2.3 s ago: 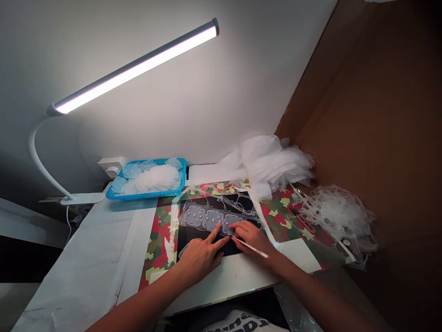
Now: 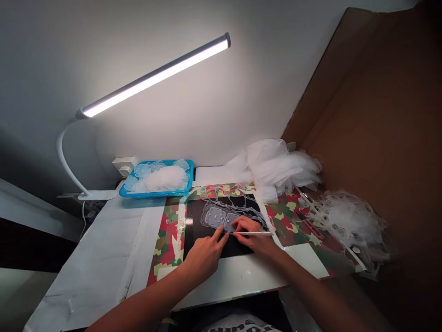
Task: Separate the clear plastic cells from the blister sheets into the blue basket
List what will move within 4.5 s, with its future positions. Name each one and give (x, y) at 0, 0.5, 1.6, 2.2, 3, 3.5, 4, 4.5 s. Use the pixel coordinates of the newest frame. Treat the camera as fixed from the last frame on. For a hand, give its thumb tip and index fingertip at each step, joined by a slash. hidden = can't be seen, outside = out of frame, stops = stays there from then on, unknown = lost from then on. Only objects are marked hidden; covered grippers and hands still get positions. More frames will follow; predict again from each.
white craft knife: (253, 233) (252, 241) (265, 212) (267, 212) (270, 236) (282, 228) (241, 236) (240, 235)
bunch of clear plastic cells: hidden hidden (221, 240) (216, 230) (193, 217) (164, 175) hidden hidden
single clear plastic cell: (215, 217) (215, 217) (215, 217) (215, 217) (215, 217) (215, 217) (218, 217) (206, 213)
left hand: (211, 251)/(228, 234) (209, 250)/(227, 234) (232, 228)/(235, 230) (218, 224)/(220, 225) (192, 197)/(197, 201) (176, 165)/(176, 164) (216, 242)/(224, 231) (217, 241)/(223, 230)
right hand: (236, 233)/(240, 236) (235, 235)/(235, 238) (242, 215)/(247, 221) (249, 213)/(256, 219) (250, 222)/(251, 228) (263, 216)/(266, 222) (227, 226)/(227, 230) (226, 229)/(225, 234)

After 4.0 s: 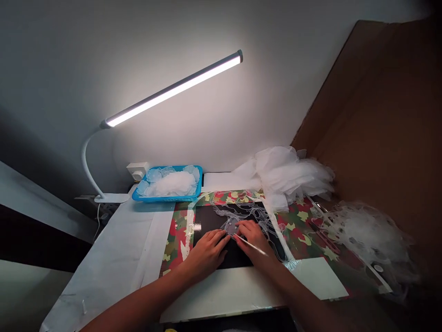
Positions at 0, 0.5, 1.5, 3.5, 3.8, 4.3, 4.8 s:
white craft knife: (251, 245) (249, 244) (281, 257) (305, 170) (284, 168) (338, 125) outside
full clear blister sheet: hidden hidden hidden (276, 166) (265, 166) (289, 158) (261, 223)
single clear plastic cell: (232, 226) (220, 221) (223, 254) (185, 173) hidden hidden hidden
left hand: (225, 250)/(233, 239) (225, 249)/(231, 238) (240, 232)/(243, 241) (188, 162)/(182, 169) (230, 171)/(232, 169) (266, 151)/(261, 156) (184, 199)/(177, 210)
right hand: (236, 234)/(236, 238) (235, 237)/(234, 242) (246, 241)/(248, 249) (300, 164)/(296, 159) (283, 159)/(281, 163) (325, 90)/(324, 107) (370, 199)/(371, 216)

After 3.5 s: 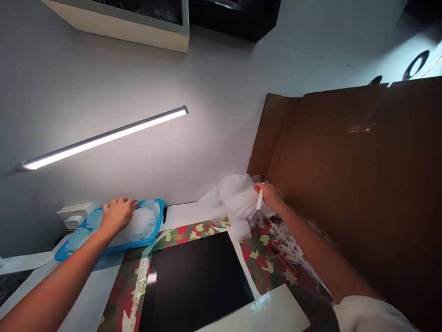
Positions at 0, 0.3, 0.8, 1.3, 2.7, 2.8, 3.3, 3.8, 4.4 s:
white craft knife: (260, 196) (244, 196) (260, 168) (358, 311) (246, 273) (258, 312) outside (278, 285) (244, 257)
full clear blister sheet: (237, 195) (227, 196) (235, 193) (184, 287) (195, 282) (193, 286) (195, 279) (197, 304) (193, 299)
left hand: (145, 200)/(139, 209) (192, 205)/(195, 203) (219, 186)/(218, 189) (99, 271)/(92, 287) (163, 270)/(173, 262) (161, 275)/(171, 267) outside/(191, 306) (208, 297)/(214, 286) (218, 293)/(225, 266)
right hand: (255, 192)/(252, 187) (241, 188)/(241, 191) (244, 145)/(250, 154) (272, 241)/(283, 252) (236, 255)/(239, 258) (237, 286)/(248, 291) (241, 316)/outside (254, 271)/(240, 283) (227, 260)/(231, 266)

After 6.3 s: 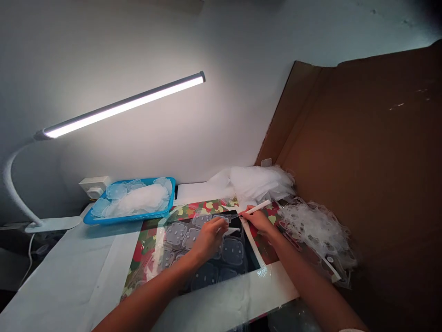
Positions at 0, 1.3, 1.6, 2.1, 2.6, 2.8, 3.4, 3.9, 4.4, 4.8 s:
white craft knife: (256, 208) (250, 220) (256, 225) (236, 208) (250, 203) (217, 221) (216, 230) (247, 210) (230, 208) (218, 209)
full clear blister sheet: (204, 261) (202, 267) (205, 265) (206, 264) (202, 265) (199, 270) (202, 273) (203, 268) stops
stack of clear plastic cells: (230, 231) hidden hidden (220, 234) (176, 227) hidden hidden hidden (204, 231) (203, 235)
left hand: (224, 227)/(227, 231) (209, 255)/(212, 238) (214, 213)/(214, 228) (219, 226)/(219, 226) (176, 213)/(180, 215) (192, 231)/(194, 228) (195, 244)/(200, 232) (195, 234)/(198, 229) (205, 229)/(203, 232) (203, 229)/(201, 234)
right hand: (242, 214)/(248, 217) (234, 215)/(233, 217) (233, 221)/(236, 226) (220, 221)/(229, 220) (231, 206)/(234, 209) (206, 224)/(209, 227) (204, 229)/(203, 233) (226, 208)/(229, 214) (209, 217)/(217, 220) (201, 222)/(208, 223)

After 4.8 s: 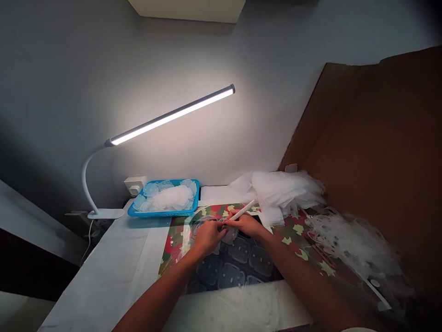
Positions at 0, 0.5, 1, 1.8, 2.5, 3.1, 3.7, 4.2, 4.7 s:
white craft knife: (242, 211) (245, 216) (249, 221) (250, 212) (249, 223) (254, 222) (256, 254) (275, 246) (282, 252)
stack of clear plastic cells: (227, 235) (223, 233) (219, 233) (215, 259) (217, 251) (227, 262) (227, 246) (219, 241) (175, 192)
left hand: (227, 229)/(224, 234) (224, 227)/(227, 225) (227, 225)/(224, 225) (226, 261)/(232, 254) (233, 245)/(230, 250) (241, 257)/(244, 261) (232, 240)/(232, 246) (224, 226)/(224, 232) (192, 182)/(189, 181)

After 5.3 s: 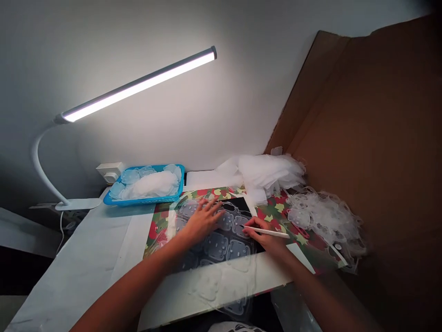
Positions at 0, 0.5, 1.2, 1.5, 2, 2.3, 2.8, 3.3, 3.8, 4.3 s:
white craft knife: (268, 232) (265, 234) (263, 245) (298, 234) (273, 214) (270, 213) (246, 232) (245, 228) (243, 228) (237, 240)
full clear blister sheet: (212, 251) (208, 244) (207, 243) (207, 242) (211, 243) (210, 243) (210, 244) (208, 244) stops
clear plastic cell: (241, 226) (241, 226) (242, 219) (259, 214) (246, 229) (244, 226) hidden hidden hidden hidden
left hand: (223, 228)/(228, 214) (232, 259)/(240, 238) (229, 257)/(240, 241) (237, 226)/(239, 228) (245, 226)/(242, 224) (236, 222)/(233, 224) (217, 239)/(225, 231) (215, 244)/(223, 233) stops
right hand: (245, 227)/(245, 227) (245, 234)/(249, 238) (252, 226)/(247, 225) (270, 220)/(273, 228) (252, 220)/(256, 223) (255, 213)/(258, 217) (231, 229)/(233, 234) (228, 228)/(230, 232) (228, 228)/(230, 232) (227, 228)/(223, 230)

